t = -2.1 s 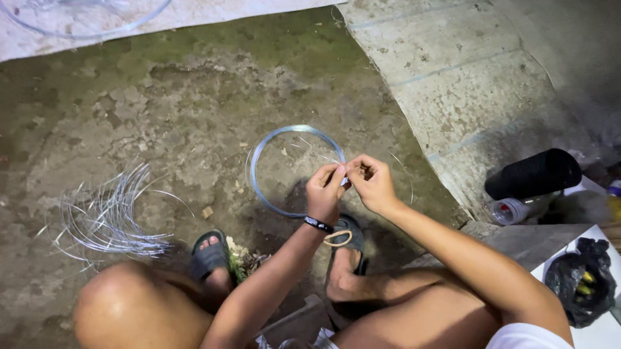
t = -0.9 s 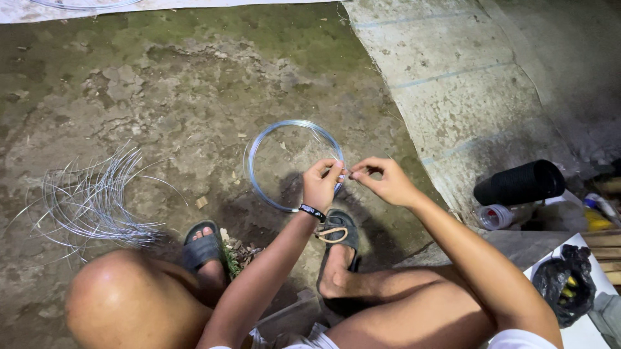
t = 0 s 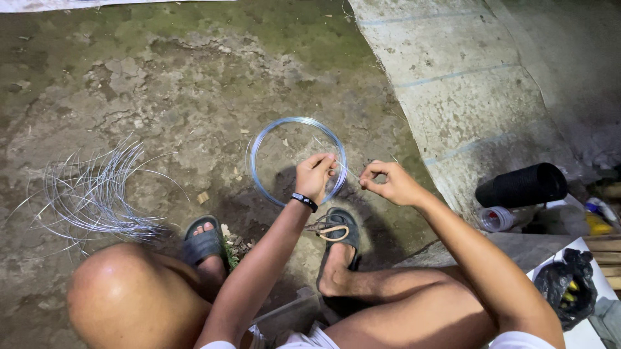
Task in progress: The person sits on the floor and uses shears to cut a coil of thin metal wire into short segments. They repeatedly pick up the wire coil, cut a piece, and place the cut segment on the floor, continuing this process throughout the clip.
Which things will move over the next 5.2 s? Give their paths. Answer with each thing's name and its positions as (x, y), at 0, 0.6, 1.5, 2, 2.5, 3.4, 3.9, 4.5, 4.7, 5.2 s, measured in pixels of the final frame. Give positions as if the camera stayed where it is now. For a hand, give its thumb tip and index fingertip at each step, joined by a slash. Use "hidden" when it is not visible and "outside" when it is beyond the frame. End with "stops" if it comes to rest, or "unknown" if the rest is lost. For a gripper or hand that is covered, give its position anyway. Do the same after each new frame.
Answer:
short thin wire piece: (349, 172) (347, 178) (344, 178) (343, 179) (334, 179) (354, 159) (357, 162) (356, 162) (349, 164) (342, 174)
left hand: (331, 157)/(333, 155) (346, 169)/(347, 170) (342, 169)/(343, 170) (339, 170)/(341, 169) (328, 161)/(330, 161) (345, 178)/(344, 179) (348, 182)/(346, 183) (344, 188)/(344, 185) (338, 171)/(343, 165) (338, 172)/(342, 171)
right hand: (362, 184)/(363, 182) (350, 178)/(348, 179) (347, 180)/(345, 182) (347, 182)/(346, 185) (341, 200)/(341, 199) (349, 169)/(348, 173) (360, 157)/(357, 159) (357, 161)/(355, 163) (349, 169)/(346, 170) (340, 175)/(339, 183)

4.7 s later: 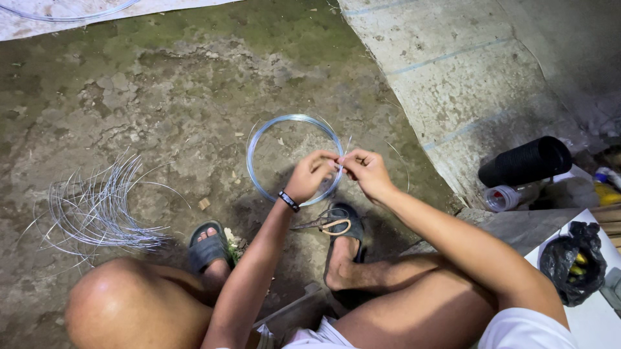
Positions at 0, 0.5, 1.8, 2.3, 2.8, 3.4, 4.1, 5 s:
metal shears with tan loop handles: (322, 222) (322, 222) (322, 222) (322, 222) (322, 222) (322, 222) (321, 227) (333, 229)
short thin wire piece: (343, 157) (337, 168) (340, 171) (340, 172) (339, 171) (338, 171) (328, 171) (330, 170)
left hand: (332, 165)/(337, 159) (334, 166)/(337, 164) (339, 173)/(336, 177) (338, 176)/(336, 178) (339, 177)/(340, 181) (336, 175)/(334, 180) (329, 174)/(326, 176) (328, 170)/(329, 172)
right hand: (344, 162)/(341, 163) (335, 169)/(335, 177) (345, 174)/(345, 172) (345, 175)/(345, 173) (345, 175)/(345, 173) (342, 176)/(341, 165) (337, 238)/(327, 224) (346, 238)/(340, 221)

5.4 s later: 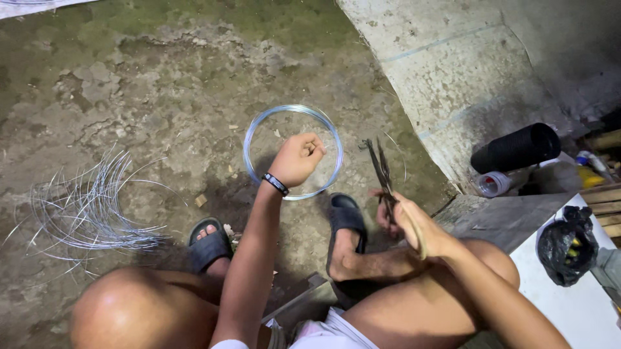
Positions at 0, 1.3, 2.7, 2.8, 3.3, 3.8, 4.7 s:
metal shears with tan loop handles: (388, 194) (384, 195) (386, 202) (386, 202) (386, 200) (390, 201) (388, 211)
short thin wire piece: (323, 151) (376, 176) (380, 181) (382, 182) (384, 182) (381, 184) (385, 190)
left hand: (322, 150)/(320, 153) (372, 178)/(368, 181) (376, 183)/(373, 184) (378, 184)/(375, 186) (383, 184)/(380, 187) (376, 184)/(373, 190) (380, 190)/(378, 195)
right hand: (396, 206)/(370, 193) (390, 207)/(368, 187) (378, 224)/(374, 181) (380, 224)/(374, 183) (379, 220)/(372, 188) (384, 220)/(369, 187) (376, 231)/(369, 210)

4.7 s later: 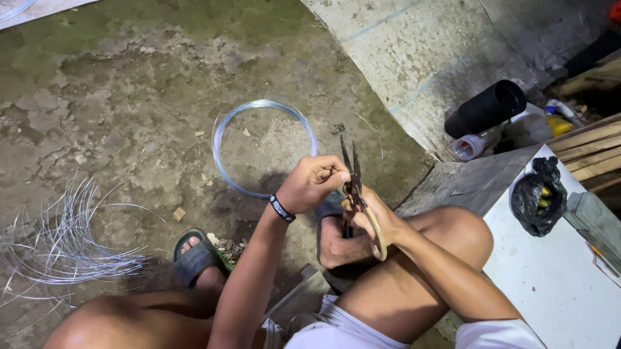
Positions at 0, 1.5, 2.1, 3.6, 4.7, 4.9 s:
metal shears with tan loop handles: (357, 196) (380, 169) (381, 170) (8, 114) (251, 228) (263, 228)
left hand: (346, 176)/(345, 181) (348, 174)/(348, 178) (353, 180)/(354, 184) outside (6, 174)/(29, 182) (62, 153)/(81, 158)
right hand: (350, 217)/(340, 197) (360, 182)/(360, 176) (358, 178)/(362, 177) (61, 161)/(65, 165) (263, 232)/(256, 217) (271, 231)/(264, 218)

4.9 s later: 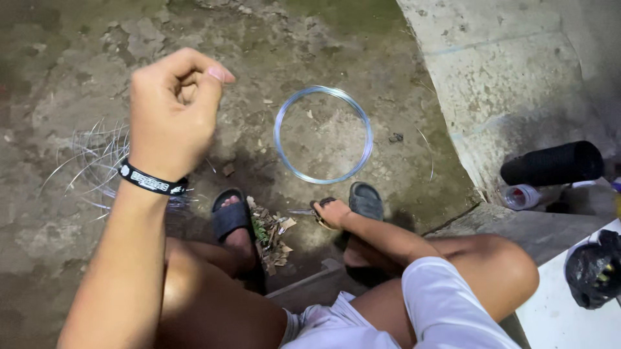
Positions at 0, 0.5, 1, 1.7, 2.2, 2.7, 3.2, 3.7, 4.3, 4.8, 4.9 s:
longer curved wire strand: hidden hidden hidden hidden (328, 13) (356, 62) (344, 70) (342, 68) stops
left hand: (216, 76)/(227, 86) (241, 85)/(241, 92) (255, 78)/(251, 78) (256, 81)/(250, 82) (280, 55)/(280, 60) (325, 53)/(326, 54) (320, 38)/(323, 39) (312, 33)/(315, 34) (299, 21)/(305, 17) stops
right hand: (318, 219)/(315, 205) (320, 175)/(320, 165) (311, 111)/(313, 98) (324, 88)/(320, 74) (361, 30)/(358, 32) (374, 78)/(373, 82) (358, 95)/(360, 97) (359, 95)/(354, 99) (358, 96)/(345, 99) (360, 95)/(351, 109) (362, 94)/(356, 110)

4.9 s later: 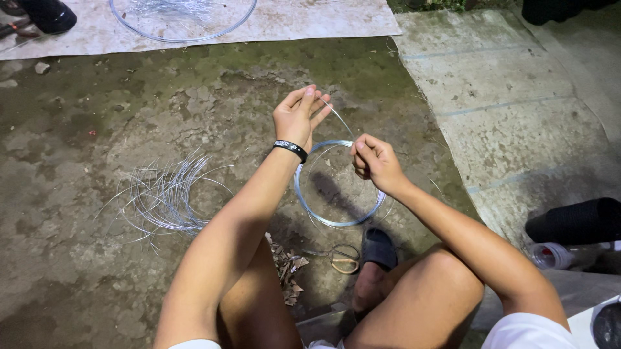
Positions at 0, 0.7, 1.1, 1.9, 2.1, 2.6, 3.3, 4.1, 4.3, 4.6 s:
longer curved wire strand: (343, 120) (345, 121) (353, 106) (344, 107) (344, 109) (344, 113) (348, 109) (353, 113) stops
left hand: (310, 89)/(316, 87) (312, 89)/(318, 88) (354, 126)/(355, 123) (352, 117)/(353, 119) (341, 106)/(343, 108) (313, 86)/(316, 86) (316, 80)/(316, 81) (330, 91)/(330, 91) (340, 98)/(339, 97) (340, 99)/(338, 96)
right hand: (358, 142)/(354, 154) (361, 143)/(361, 159) (368, 132)/(366, 147) (363, 134)/(360, 141) (366, 135)/(363, 144) (367, 140)/(366, 149) (366, 138)/(364, 149) (370, 133)/(365, 145) (367, 129)/(362, 140) (361, 133)/(358, 141)

